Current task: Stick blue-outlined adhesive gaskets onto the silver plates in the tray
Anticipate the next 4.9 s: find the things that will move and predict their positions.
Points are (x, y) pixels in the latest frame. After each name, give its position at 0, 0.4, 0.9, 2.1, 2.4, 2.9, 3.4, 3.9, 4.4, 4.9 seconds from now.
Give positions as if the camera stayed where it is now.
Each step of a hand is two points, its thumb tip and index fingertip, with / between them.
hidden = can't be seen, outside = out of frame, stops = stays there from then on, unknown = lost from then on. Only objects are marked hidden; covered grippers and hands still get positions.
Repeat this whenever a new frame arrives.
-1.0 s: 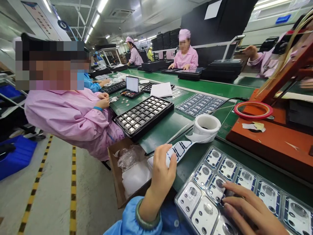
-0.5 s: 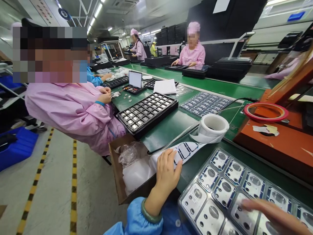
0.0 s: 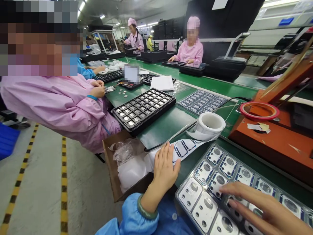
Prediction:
white roll of gasket backing strip: (210, 127) (210, 125) (208, 127) (210, 124) (209, 125) (212, 125) (208, 126) (206, 127) (205, 127) (204, 126)
left hand: (177, 159)/(173, 145) (182, 162)/(180, 149) (172, 170)/(173, 157) (161, 170)/(165, 159) (162, 169)/(163, 157) (200, 141)/(202, 127) (194, 139)/(189, 132) (196, 135)/(191, 136) (201, 134)/(195, 133) (198, 133)/(195, 133)
right hand: (230, 195)/(218, 182) (198, 134)/(196, 126) (198, 132)/(195, 116) (201, 127)/(204, 114) (199, 132)/(198, 114) (199, 136)/(198, 118) (205, 134)/(199, 124) (205, 132)/(199, 126) (203, 133)/(197, 131) (201, 131)/(195, 128)

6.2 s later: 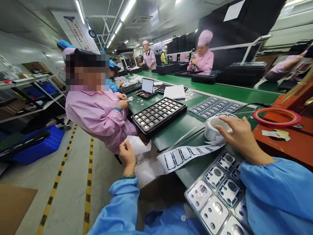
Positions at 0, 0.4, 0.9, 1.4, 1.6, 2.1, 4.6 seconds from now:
blue-outlined adhesive gasket: (170, 161) (170, 161) (170, 161) (170, 161) (168, 159) (170, 159) (180, 168)
left hand: (127, 141)/(128, 143) (144, 154)/(143, 155) (168, 162)/(165, 159) (163, 161)/(160, 155) (163, 161)/(162, 157) (165, 163)/(167, 162) (177, 164)/(178, 166)
right hand: (218, 126)/(216, 120) (191, 143)/(187, 140) (176, 164)/(176, 161) (175, 165)/(173, 161) (174, 166)/(173, 161) (176, 161)/(172, 157) (195, 178)/(196, 173)

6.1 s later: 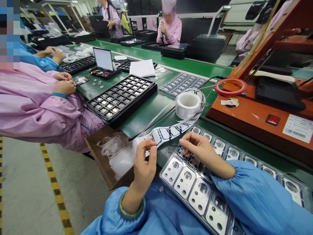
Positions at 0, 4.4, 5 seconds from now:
blue-outlined adhesive gasket: (168, 146) (188, 169) (187, 169)
left hand: (153, 149)/(151, 138) (179, 161)/(179, 166) (180, 166)/(176, 171)
right hand: (178, 141)/(183, 145) (192, 177)/(191, 184) (191, 176)/(191, 184)

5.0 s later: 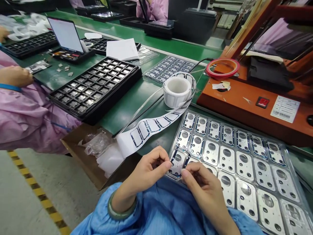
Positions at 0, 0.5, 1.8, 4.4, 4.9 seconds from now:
blue-outlined adhesive gasket: (179, 164) (177, 165) (177, 163) (178, 166) (177, 171)
left hand: (171, 162)/(167, 167) (170, 168)/(168, 172) (170, 169)/(169, 172) (171, 172)/(168, 172) (170, 168)/(166, 171)

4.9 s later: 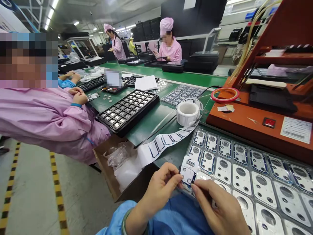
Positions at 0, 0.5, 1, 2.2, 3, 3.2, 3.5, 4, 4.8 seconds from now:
blue-outlined adhesive gasket: (188, 178) (186, 167) (188, 169) (182, 181) (186, 200) (184, 201) (183, 203) (181, 194) (178, 184)
silver plate with holes: (188, 174) (186, 164) (189, 168) (182, 181) (186, 200) (184, 200) (183, 203) (182, 194) (178, 184)
left hand: (182, 174)/(178, 178) (180, 172)/(177, 173) (181, 174)/(178, 163) (175, 168)/(177, 171) (181, 180)/(178, 191) (180, 181)/(176, 192) (180, 180)/(175, 191) (176, 173)/(173, 184) (168, 167)/(168, 177)
right hand: (196, 188)/(192, 186) (196, 175)/(194, 173) (190, 172)/(189, 186) (188, 176)/(187, 187) (187, 179)/(193, 197) (190, 184)/(187, 198) (189, 185)/(187, 199) (187, 184)/(182, 190) (184, 201)/(176, 175)

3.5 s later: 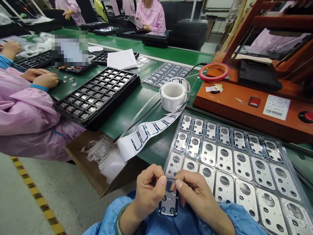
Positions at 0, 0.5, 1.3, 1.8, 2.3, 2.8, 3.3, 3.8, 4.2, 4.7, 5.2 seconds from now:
blue-outlined adhesive gasket: (169, 199) (167, 189) (164, 178) (163, 170) (175, 165) (174, 166) (172, 172) stops
silver plate with holes: (169, 199) (167, 189) (164, 178) (163, 170) (175, 165) (174, 166) (172, 172) stops
left hand: (165, 175)/(160, 187) (161, 168)/(157, 179) (152, 162)/(152, 172) (157, 154)/(156, 164) (172, 157)/(170, 158) (159, 155)/(159, 156) (141, 143)/(130, 135) (143, 143)/(128, 135) (140, 143)/(126, 135) (133, 148)/(128, 143) (136, 147)/(121, 136)
right hand: (175, 180)/(173, 194) (173, 178)/(167, 184) (171, 194)/(161, 170) (182, 186)/(178, 170) (178, 176)/(173, 167) (178, 176)/(175, 170) (184, 188)/(180, 184) (177, 201)/(172, 193) (145, 144)/(141, 137) (148, 144)/(144, 141) (148, 144)/(145, 141)

